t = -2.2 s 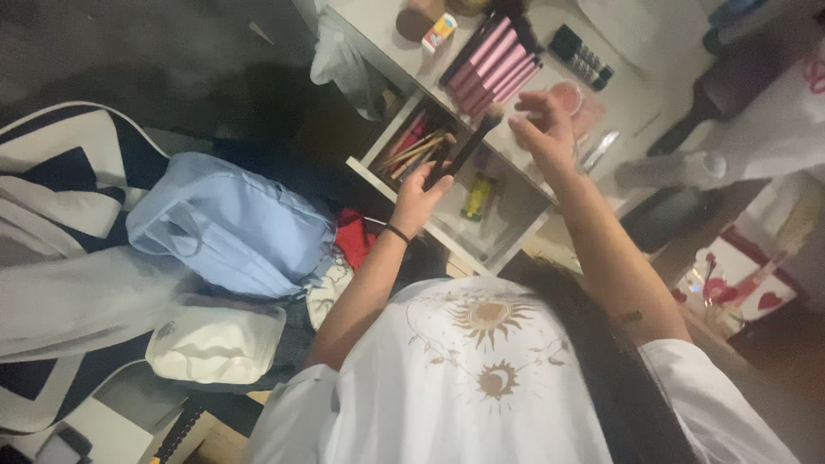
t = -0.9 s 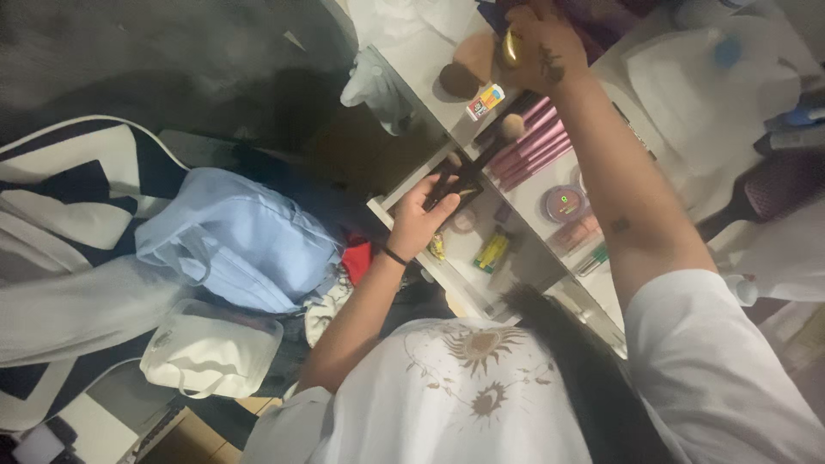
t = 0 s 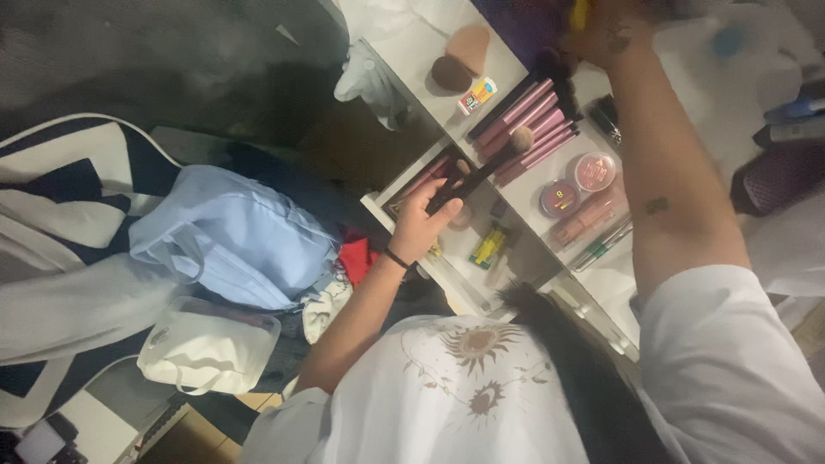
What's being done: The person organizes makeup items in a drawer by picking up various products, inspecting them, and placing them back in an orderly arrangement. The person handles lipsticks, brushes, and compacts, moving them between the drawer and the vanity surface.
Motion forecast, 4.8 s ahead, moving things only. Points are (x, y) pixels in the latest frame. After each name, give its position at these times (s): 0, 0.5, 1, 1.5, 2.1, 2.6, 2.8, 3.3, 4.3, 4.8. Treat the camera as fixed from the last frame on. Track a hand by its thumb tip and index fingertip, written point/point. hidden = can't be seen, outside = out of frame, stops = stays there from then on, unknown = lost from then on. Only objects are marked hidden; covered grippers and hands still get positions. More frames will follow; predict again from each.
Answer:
large black makeup brush: (487, 168) (482, 164) (486, 170) (483, 167) (494, 102) (509, 97) stops
slim black makeup brush: (446, 188) (437, 189) (439, 192) (440, 188) hidden hidden hidden (473, 109) (513, 132) (514, 115)
jar with yellow lid: (581, 13) (597, 36) (597, 36) (597, 36) hidden hidden hidden hidden hidden hidden
clear container with colorful label: (477, 95) (479, 103) (546, 74) (607, 75) (612, 91) stops
left hand: (459, 203)/(456, 185) (451, 204)/(450, 186) (454, 208)/(453, 191) (453, 201)/(451, 185) (471, 127)/(461, 112) (481, 119)/(474, 102) (483, 120)/(477, 101) (480, 124)/(490, 125) (483, 154)/(486, 139) (478, 133)/(486, 123)
right hand: (563, 48)/(578, 32) (499, 119)/(473, 80) (557, 91)/(567, 56) (625, 83)/(643, 52) (626, 120)/(659, 85) (575, 184)/(592, 163) (569, 187)/(586, 167) (538, 182)/(544, 171) (501, 162)/(514, 153) (498, 139)/(512, 128)

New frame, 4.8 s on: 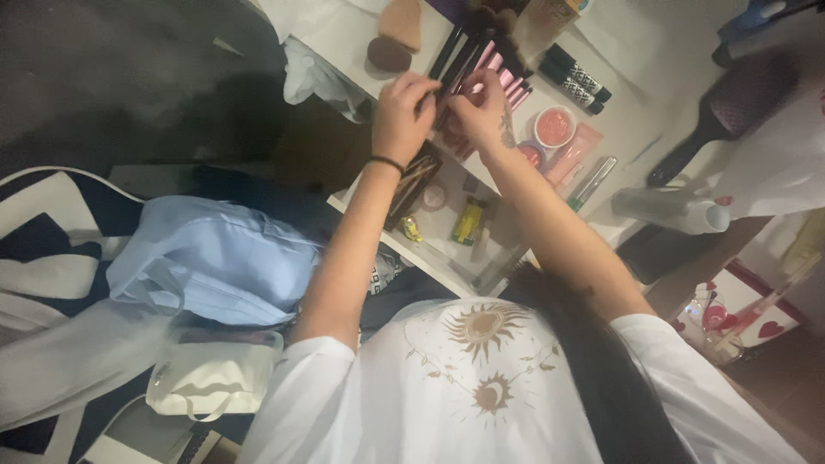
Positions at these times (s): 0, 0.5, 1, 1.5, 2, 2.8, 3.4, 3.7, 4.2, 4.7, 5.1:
slim black makeup brush: (462, 71) (461, 50) (458, 48) (411, 109) stops
left hand: (430, 98)/(436, 86) (428, 87)/(440, 73) (432, 98)/(436, 79) (459, 121)/(452, 70) (457, 122)/(448, 72) (436, 251)/(431, 229) (441, 301)/(444, 289) (442, 305)/(445, 295) (439, 302)/(447, 281) (430, 289)/(435, 290) (429, 287)/(435, 289)
right hand: (453, 100)/(465, 85) (447, 83)/(453, 67) (449, 81)/(451, 64) (465, 101)/(472, 60) (469, 102)/(477, 63) (492, 242)/(495, 214) (496, 293)/(496, 271) (492, 297)/(492, 280) (481, 314)/(483, 293) (470, 331)/(470, 311) (469, 330)/(470, 312)

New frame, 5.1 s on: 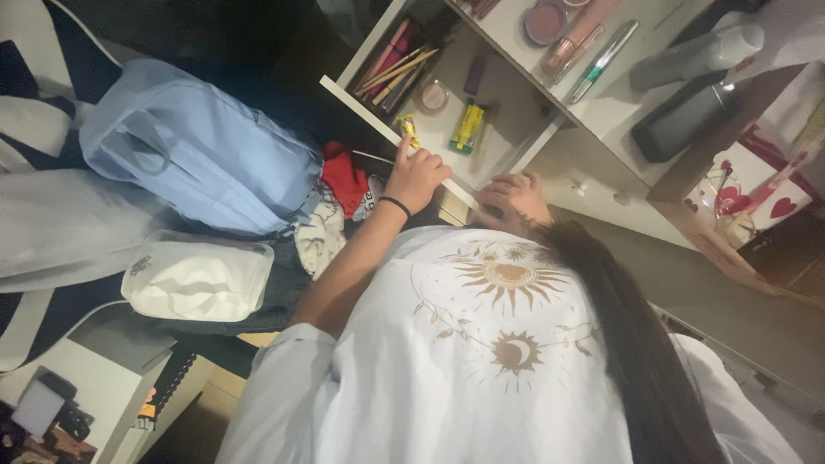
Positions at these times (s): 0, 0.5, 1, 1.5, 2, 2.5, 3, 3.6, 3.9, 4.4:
red plastic packet: hidden hidden hidden (481, 79) (478, 86) (472, 81) (467, 92) stops
left hand: (438, 174)/(444, 177) (457, 182)/(453, 156) (449, 161)/(447, 141) (439, 147)/(437, 129) (436, 144)/(433, 127) (445, 127)/(448, 106) (468, 67)/(467, 50) (472, 40)/(473, 13) (466, 47)/(467, 30) (463, 67)/(459, 61)
right hand: (478, 219)/(481, 201) (476, 129)/(489, 92) (487, 106)/(497, 96) (471, 114)/(485, 93) (438, 164)/(461, 111) (454, 170)/(467, 124) (473, 98)/(495, 82) (471, 110)/(477, 93) (474, 90)/(471, 75) (473, 85)/(481, 56)

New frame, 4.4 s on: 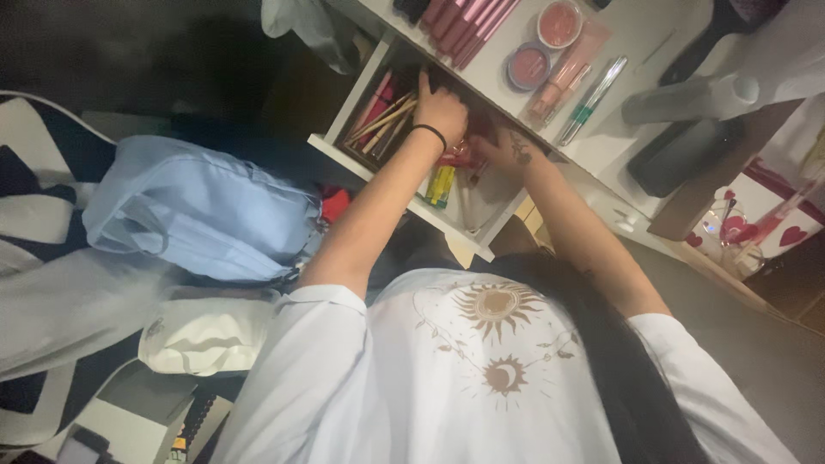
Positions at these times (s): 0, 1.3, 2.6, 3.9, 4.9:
dark tray of makeup pencils: (382, 119) (382, 119) (382, 119) (438, 127) (433, 126)
left hand: (459, 121)/(454, 115) (440, 244)/(444, 231) (454, 251)/(457, 238) (452, 240)/(449, 227) (453, 239)/(452, 225)
right hand: (471, 142)/(475, 112) (490, 259)/(488, 233) (504, 219)/(498, 198) (446, 131)/(464, 116) (439, 140)/(445, 137)

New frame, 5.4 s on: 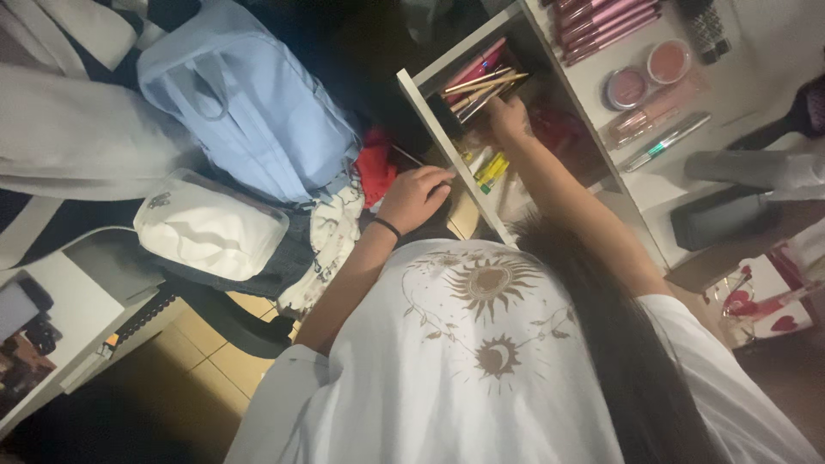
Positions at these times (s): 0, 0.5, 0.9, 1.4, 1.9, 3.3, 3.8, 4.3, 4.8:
dark tray of makeup pencils: (482, 85) (497, 100) (515, 108) (539, 109) (567, 122) (575, 139) (579, 142) (579, 144) (571, 143)
long thin tan brush: (486, 84) (486, 84) (486, 84) (486, 84) (486, 84) (595, 102) (617, 109) (579, 98) (591, 115)
left hand: (447, 189)/(451, 177) (452, 158)/(453, 138) (485, 124)/(483, 100) (489, 144)/(520, 110) (516, 154)/(530, 108) (581, 110)/(570, 104) (578, 123)/(587, 140) (570, 106)/(558, 106) (573, 136)/(546, 131)
right hand: (488, 96)/(495, 102) (513, 112)/(512, 104) (528, 126)/(523, 116) (547, 149)/(591, 97) (572, 168)/(603, 119) (575, 185)/(597, 138) (579, 190)/(595, 137) (578, 198)/(605, 143) (563, 194)/(597, 146)

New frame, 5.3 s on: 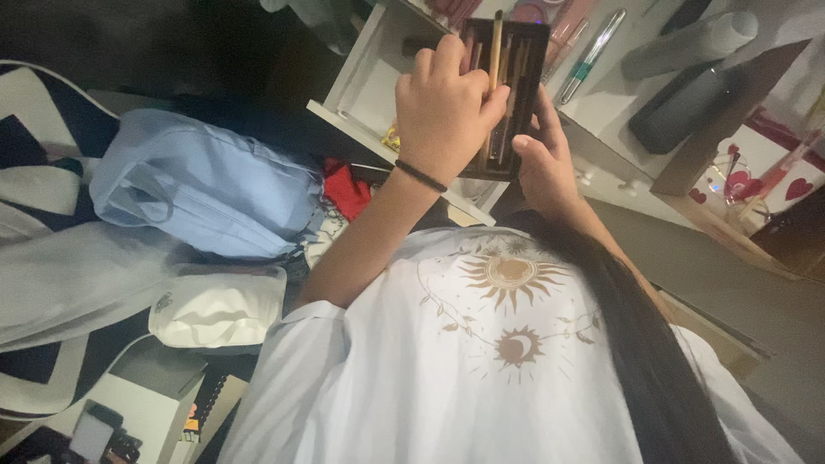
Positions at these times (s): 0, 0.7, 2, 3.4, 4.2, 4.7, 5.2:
dark tray of makeup pencils: (501, 99) (496, 99) outside outside outside outside outside
long thin tan brush: (494, 75) outside stops
left hand: (503, 90)/(477, 91) (505, 112)/(478, 73) outside outside outside outside outside
right hand: (518, 144)/(532, 83) (514, 144)/(528, 85) outside outside outside outside outside

